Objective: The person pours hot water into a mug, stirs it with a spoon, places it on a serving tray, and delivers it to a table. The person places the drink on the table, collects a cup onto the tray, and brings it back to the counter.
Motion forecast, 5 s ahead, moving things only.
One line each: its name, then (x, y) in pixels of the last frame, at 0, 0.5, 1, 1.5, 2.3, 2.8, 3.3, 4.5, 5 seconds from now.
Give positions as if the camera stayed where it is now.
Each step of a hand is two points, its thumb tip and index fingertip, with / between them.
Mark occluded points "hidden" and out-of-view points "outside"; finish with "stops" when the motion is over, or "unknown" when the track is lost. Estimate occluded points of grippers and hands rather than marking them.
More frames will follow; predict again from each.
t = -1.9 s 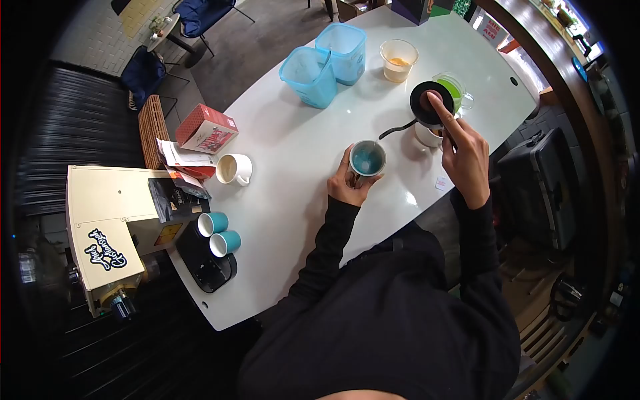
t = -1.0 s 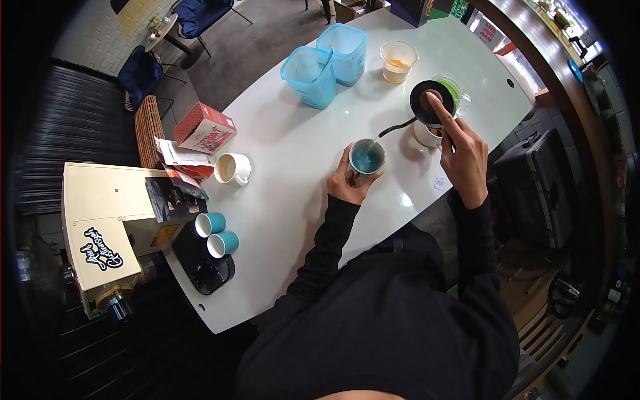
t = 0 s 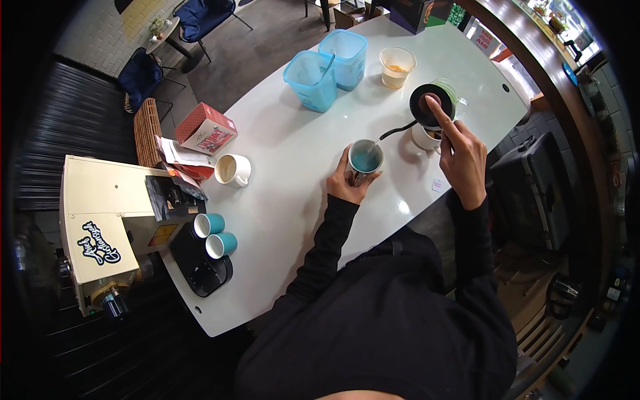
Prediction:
black gooseneck kettle: (431, 107) (431, 108) (433, 110) (432, 112) (429, 118) (502, 120) (499, 137) (493, 118) (493, 118)
right hand: (451, 141)/(431, 98) (451, 141)/(432, 100) (451, 143)/(432, 102) (450, 143)/(432, 103) (444, 146)/(438, 102) (510, 140)/(525, 110) (502, 148)/(516, 128) (469, 138)/(473, 148) (453, 133)/(458, 139)

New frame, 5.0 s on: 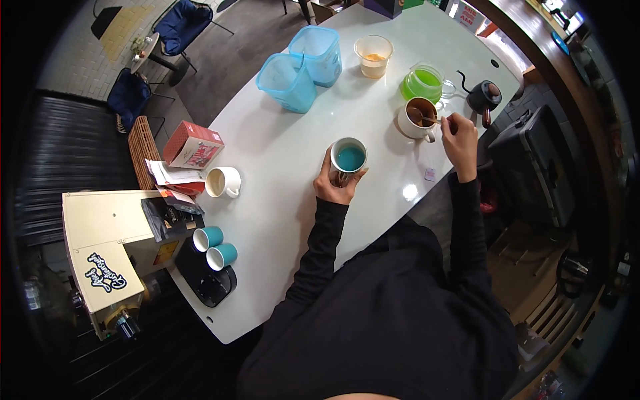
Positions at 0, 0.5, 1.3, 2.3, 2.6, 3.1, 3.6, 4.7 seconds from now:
metal spoon: (430, 119) (389, 136) (352, 150) (349, 158) (354, 155) (355, 151) (352, 146) (348, 146)
right hand: (440, 119)/(446, 124) (422, 140)/(425, 142) (362, 157)/(360, 152) (357, 162)/(356, 159) (362, 156)/(364, 154) (364, 154)/(365, 152) (358, 152)/(358, 150) (355, 151)/(355, 146)

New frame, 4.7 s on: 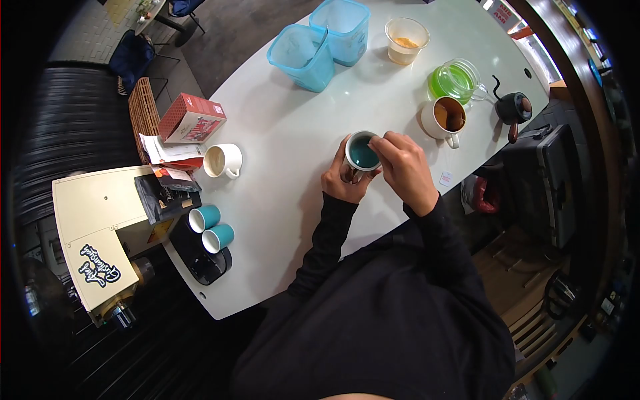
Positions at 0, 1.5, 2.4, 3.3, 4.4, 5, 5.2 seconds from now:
mug with gold handle and blue drink: (361, 155) (365, 155) (365, 155) (370, 163) stops
metal spoon: (368, 145) (376, 143) (379, 155) (371, 163) (376, 168) (394, 169) (394, 171)
right hand: (375, 151)/(375, 145) (383, 148)/(384, 143) (383, 151)/(385, 150) (380, 175)/(377, 167) (386, 177)/(383, 171) (412, 181)/(411, 172) (411, 182)/(411, 173)

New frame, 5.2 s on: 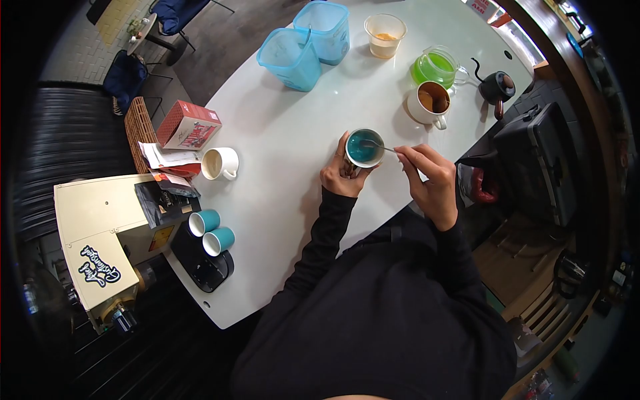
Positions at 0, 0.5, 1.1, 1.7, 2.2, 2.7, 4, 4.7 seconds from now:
metal spoon: (383, 148) (382, 146) (373, 150) (380, 146) (380, 148) (367, 155) (359, 145) (368, 144)
right hand: (401, 157)/(400, 148) (397, 155)/(395, 147) (381, 155)/(379, 146) (388, 151)/(387, 145) (392, 149)/(389, 145) (380, 159)/(377, 153) (367, 150)/(364, 142) (384, 151)/(376, 140)

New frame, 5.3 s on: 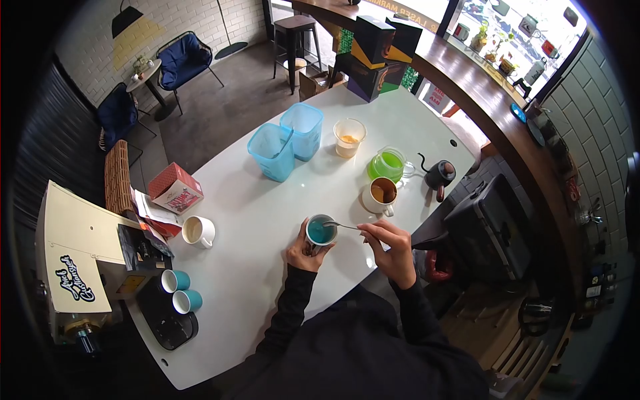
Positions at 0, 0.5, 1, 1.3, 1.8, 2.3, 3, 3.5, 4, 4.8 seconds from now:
metal spoon: (344, 226) (346, 225) (398, 199) (423, 196) (392, 201) stops
right hand: (364, 235)/(361, 225) (367, 232)/(362, 224) (429, 206)/(422, 202) (450, 205)/(442, 202) (410, 203)/(405, 203) (397, 202)/(394, 202) (410, 207)/(410, 200) (429, 216)/(427, 210) (424, 220)/(419, 218) (435, 244)/(429, 242)

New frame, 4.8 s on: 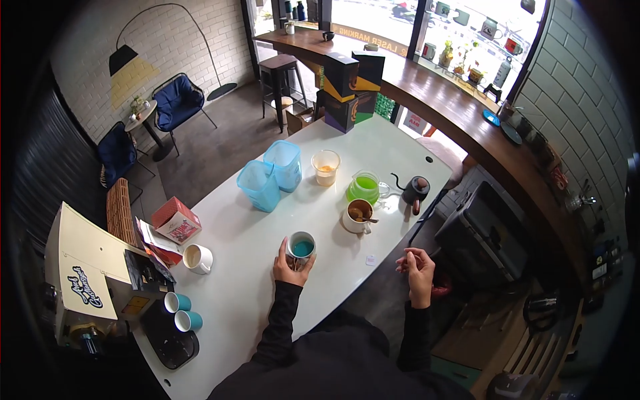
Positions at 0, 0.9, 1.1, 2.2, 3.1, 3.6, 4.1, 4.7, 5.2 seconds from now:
round dark serving tray: hidden outside outside outside outside (305, 385) (287, 352) stops
left hand: (316, 260)/(288, 240) (364, 367)/(370, 360) outside/(396, 396) outside (337, 388)/(339, 376) (253, 386)/(265, 374) (244, 379)/(253, 363) (255, 388)/(256, 371) (259, 388)/(259, 371)
right hand: (410, 252)/(405, 250) (430, 395)/(428, 392) outside outside outside/(448, 394) (363, 380)/(377, 363) (354, 302)/(354, 290) (302, 266)/(306, 231) (297, 268)/(303, 239)

